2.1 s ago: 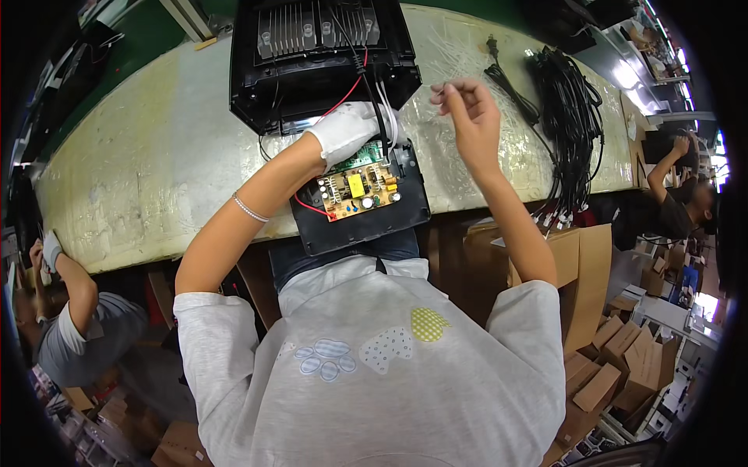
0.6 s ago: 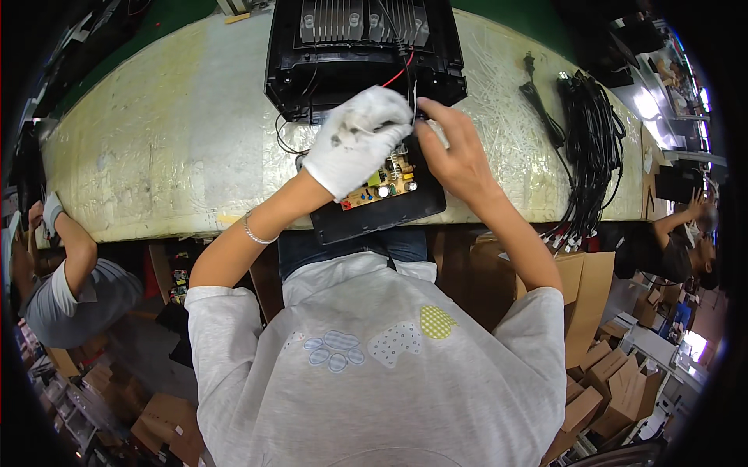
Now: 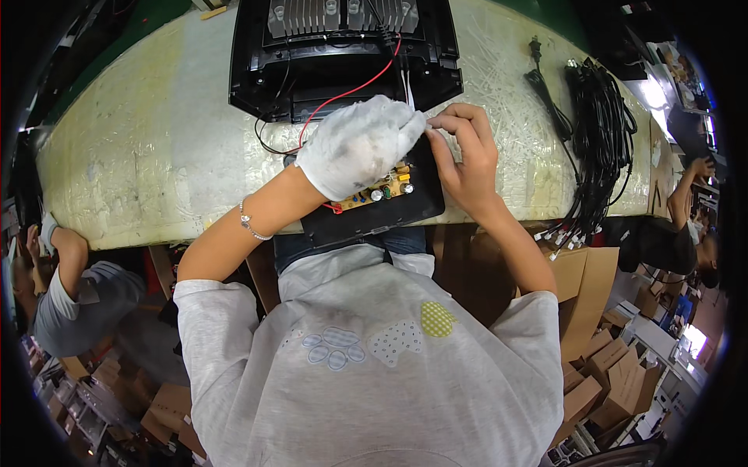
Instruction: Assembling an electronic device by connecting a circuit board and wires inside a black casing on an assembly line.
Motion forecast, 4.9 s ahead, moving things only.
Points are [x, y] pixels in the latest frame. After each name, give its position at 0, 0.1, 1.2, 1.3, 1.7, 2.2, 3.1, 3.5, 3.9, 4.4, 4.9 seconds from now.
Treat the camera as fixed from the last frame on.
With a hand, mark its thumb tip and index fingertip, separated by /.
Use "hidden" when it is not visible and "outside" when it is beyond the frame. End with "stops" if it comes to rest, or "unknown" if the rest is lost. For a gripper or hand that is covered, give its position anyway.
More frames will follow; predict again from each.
black cover with circuit board: [374, 193] [375, 193] [374, 180] [373, 180] [380, 182] [389, 202] [385, 165] [381, 161] [380, 160] [369, 151] [365, 159]
left hand: [392, 141]/[426, 116] [391, 142]/[424, 117] [435, 118]/[404, 99] [431, 112]/[399, 95] [395, 194]/[372, 145] [359, 283]/[367, 275] [362, 164]/[348, 126] [365, 160]/[350, 123] [359, 160]/[339, 122] stops
right hand: [433, 131]/[434, 122] [433, 131]/[435, 122] [437, 133]/[441, 132] [433, 125]/[446, 130] [482, 129]/[493, 131] [317, 130]/[266, 150] [397, 115]/[369, 77] [410, 135]/[392, 118] [385, 117]/[364, 105] [397, 121]/[367, 110] [403, 124]/[380, 112]

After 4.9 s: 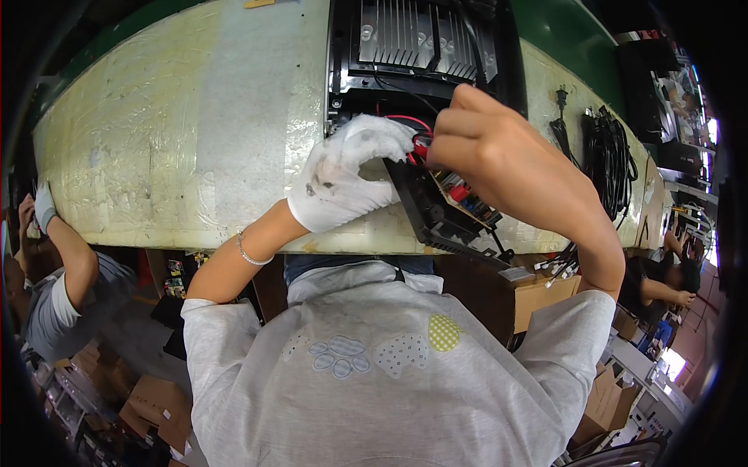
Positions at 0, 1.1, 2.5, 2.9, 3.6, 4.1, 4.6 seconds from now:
black casing with heat sinks: [425, 61] [434, 39] outside stops
black cover with circuit board: [446, 212] [468, 44] hidden hidden hidden hidden hidden
left hand: [411, 192]/[402, 159] [404, 104]/[403, 13] [374, 37]/[368, 12] outside outside outside outside
right hand: [461, 171]/[447, 160] [514, 91]/[521, 49] [378, 17]/[383, 0] [383, 19]/[390, 2] stops

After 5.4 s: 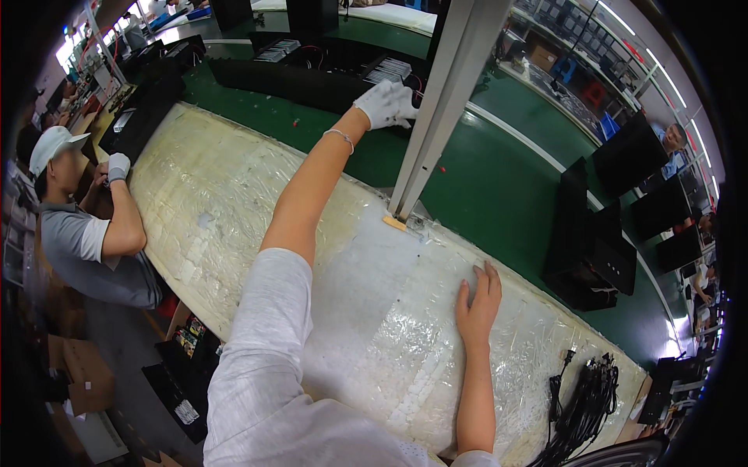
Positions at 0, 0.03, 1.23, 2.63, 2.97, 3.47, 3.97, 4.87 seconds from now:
open black casing with loose wires: [365, 84] [361, 81] [314, 87] stops
small yellow tool: [395, 223] [395, 223] [401, 241] [412, 222] [402, 223] [405, 225] [403, 228] [404, 237]
left hand: [408, 118]/[416, 107] [403, 114]/[410, 104] [382, 262]/[381, 239] [398, 236]/[406, 219] [384, 220]/[396, 218] [391, 221]/[387, 214] [391, 217]/[397, 217] [151, 306]/[124, 298]
right hand: [466, 283]/[476, 266] [465, 283]/[475, 266] [457, 268]/[470, 255] [464, 269]/[468, 254] [465, 270]/[469, 254] [463, 270]/[468, 255] [462, 270]/[468, 255] [235, 261]/[239, 218]

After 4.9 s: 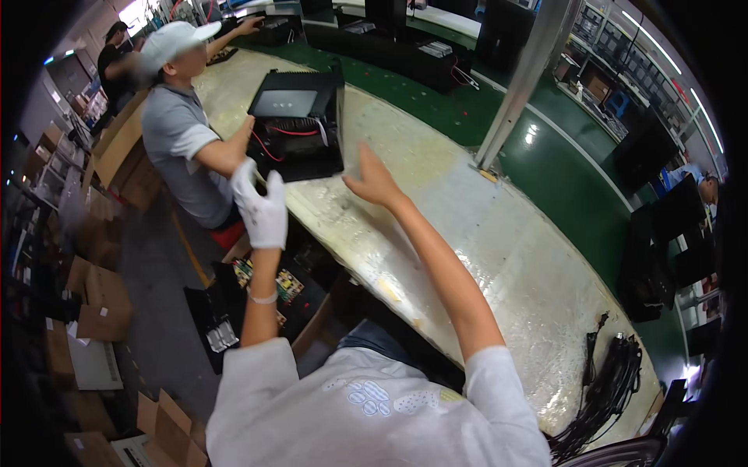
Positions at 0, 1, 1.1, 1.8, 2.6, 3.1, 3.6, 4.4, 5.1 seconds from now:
black casing with heat sinks: [299, 131] [503, 278] [514, 268] [528, 260] stops
black cover with circuit board: [292, 98] [526, 251] [534, 233] [492, 315] [470, 332] stops
bundled black power cord: [589, 360] [589, 360] [589, 360] [589, 360] [590, 351] [638, 345] [542, 266] [569, 284] [573, 280]
left hand: [274, 177]/[249, 163] [513, 215]/[494, 185] [528, 200]/[511, 174] [461, 313]/[468, 282] [415, 342]/[431, 303] [551, 359]/[572, 326] [582, 178]/[587, 196] [604, 244]/[611, 273] [582, 235]/[597, 248]
right hand: [350, 174]/[364, 142] [495, 351]/[514, 326] [533, 331]/[549, 302] [519, 345]/[531, 331] [590, 372]/[596, 366] [635, 360]/[646, 354] [537, 339]/[515, 328] [507, 327]/[509, 323] [507, 332]/[506, 328]

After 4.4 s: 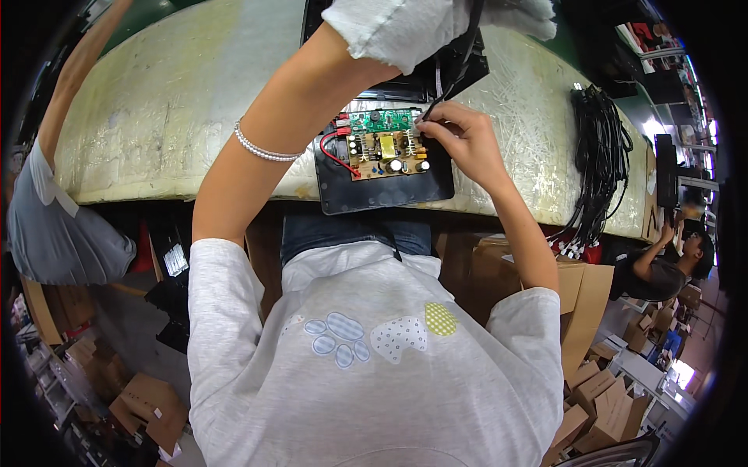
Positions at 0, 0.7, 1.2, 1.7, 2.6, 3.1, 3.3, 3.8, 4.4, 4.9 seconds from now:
black cover with circuit board: [385, 158] [385, 158] [385, 158] [385, 158] [378, 172] [384, 171] [386, 169] [381, 157] [393, 161] [393, 162]
bundled black power cord: [473, 29] [477, 21] [491, 23] [429, 16] stops
left hand: outside outside outside [418, 99]/[409, 73] [426, 117]/[417, 106] [426, 113]/[430, 105] [410, 113]/[411, 106] [411, 110]/[410, 107] [415, 122]/[443, 105] [417, 127]/[444, 109]
right hand: [427, 127]/[426, 121] [431, 134]/[427, 129] [431, 144]/[429, 134] [496, 131]/[500, 128] [446, 103]/[443, 105] [450, 108]/[443, 109] [452, 118]/[451, 115] [439, 116]/[434, 105] [450, 118]/[453, 109] [450, 113]/[452, 104]

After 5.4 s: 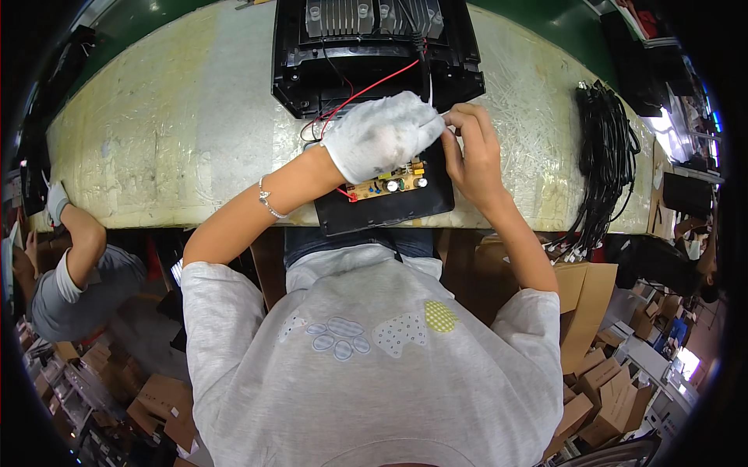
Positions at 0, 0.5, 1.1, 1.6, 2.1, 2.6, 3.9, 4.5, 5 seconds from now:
black cover with circuit board: [386, 183] [383, 180] [387, 175] [384, 172] [390, 195] [409, 173] [416, 161] [418, 169] [421, 170]
left hand: [412, 140]/[439, 124] [427, 121]/[434, 113] [443, 114]/[407, 104] [368, 237]/[368, 205] [362, 264]/[367, 260] [374, 184]/[352, 140] [374, 153]/[366, 124] [369, 159]/[372, 130] [368, 158]/[376, 136]
right hand: [444, 124]/[447, 117] [467, 123]/[471, 124] [448, 113]/[456, 136] [465, 131]/[470, 123] [346, 131]/[339, 121] [381, 106]/[380, 84] [399, 100]/[383, 75] [399, 110]/[375, 86] [408, 123]/[395, 109]

